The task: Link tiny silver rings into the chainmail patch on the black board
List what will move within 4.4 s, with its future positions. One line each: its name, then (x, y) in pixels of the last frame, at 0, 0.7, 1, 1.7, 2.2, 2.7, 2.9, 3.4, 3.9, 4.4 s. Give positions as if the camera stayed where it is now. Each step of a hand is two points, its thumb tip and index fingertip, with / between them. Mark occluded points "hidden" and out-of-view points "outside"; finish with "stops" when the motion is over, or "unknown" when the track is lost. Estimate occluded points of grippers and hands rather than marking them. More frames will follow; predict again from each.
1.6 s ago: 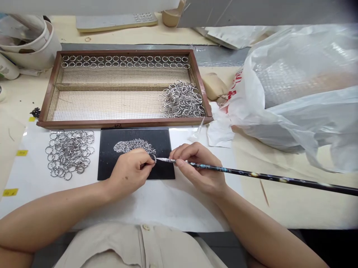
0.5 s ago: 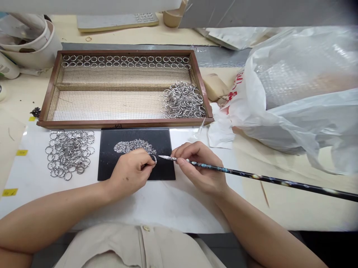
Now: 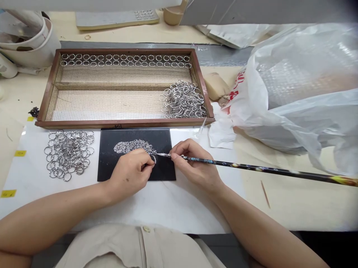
right hand: (172, 154)/(179, 158) (177, 152)/(182, 158) (179, 157)/(186, 163) (176, 158)/(183, 164) (177, 159)/(184, 165) (173, 153)/(179, 159) (172, 153)/(179, 159) (173, 153)/(179, 159) (175, 153)/(181, 158) (177, 157)/(184, 162)

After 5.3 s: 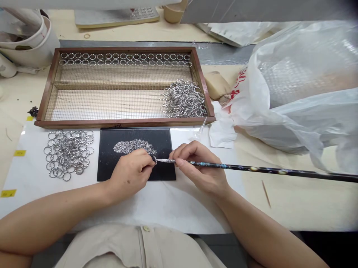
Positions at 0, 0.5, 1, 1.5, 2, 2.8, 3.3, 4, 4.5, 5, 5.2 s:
long black patterned picker pencil with white tip: (257, 170) (260, 162) (258, 164) (259, 162) (257, 159) (258, 158) (257, 158) (257, 157) (257, 163) (258, 164) (257, 166)
right hand: (176, 159)/(184, 164) (177, 153)/(183, 159) (173, 154)/(179, 160) (175, 153)/(180, 159) (182, 157)/(187, 158) (182, 159)/(188, 160) (179, 159)/(185, 160) (179, 159)/(184, 159) (172, 153)/(179, 158) stops

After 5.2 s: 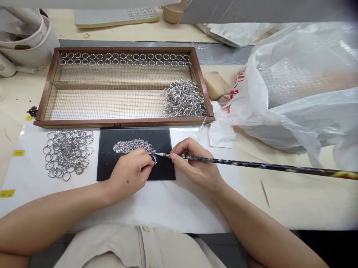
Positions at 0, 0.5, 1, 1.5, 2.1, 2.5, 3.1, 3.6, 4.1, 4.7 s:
long black patterned picker pencil with white tip: (256, 165) (259, 153) (253, 148) (254, 148) (258, 161) (257, 163) (258, 155) (258, 160) stops
right hand: (171, 153)/(178, 159) (181, 154)/(187, 158) (180, 154)/(185, 159) (178, 154)/(184, 159) (172, 153)/(180, 158) (172, 152)/(179, 157) (179, 155)/(186, 161) (178, 156)/(185, 162) (179, 156)/(186, 163) (173, 151)/(179, 156)

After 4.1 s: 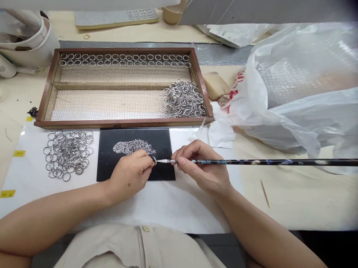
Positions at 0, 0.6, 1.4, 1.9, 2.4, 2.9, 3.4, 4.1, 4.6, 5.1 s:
long black patterned picker pencil with white tip: (257, 162) (258, 162) (257, 161) (257, 163) (258, 154) (258, 154) (258, 154) (257, 161) (258, 162) (258, 165)
right hand: (179, 157)/(186, 163) (172, 151)/(178, 156) (173, 150)/(179, 156) (171, 151)/(178, 157) (182, 154)/(189, 157) (178, 156)/(185, 160) (177, 155)/(186, 160) (173, 151)/(179, 156) stops

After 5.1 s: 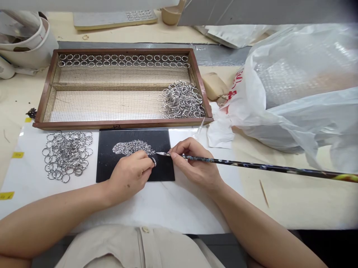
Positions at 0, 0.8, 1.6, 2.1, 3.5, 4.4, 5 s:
right hand: (172, 153)/(179, 157) (178, 160)/(188, 166) (176, 160)/(186, 166) (176, 161)/(186, 166) (175, 153)/(183, 156) (178, 160)/(189, 164) (178, 159)/(189, 165)

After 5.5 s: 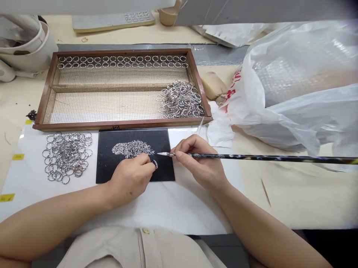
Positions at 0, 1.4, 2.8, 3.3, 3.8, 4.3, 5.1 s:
long black patterned picker pencil with white tip: (257, 158) (250, 150) (249, 151) (250, 152) (261, 153) (259, 163) (258, 161)

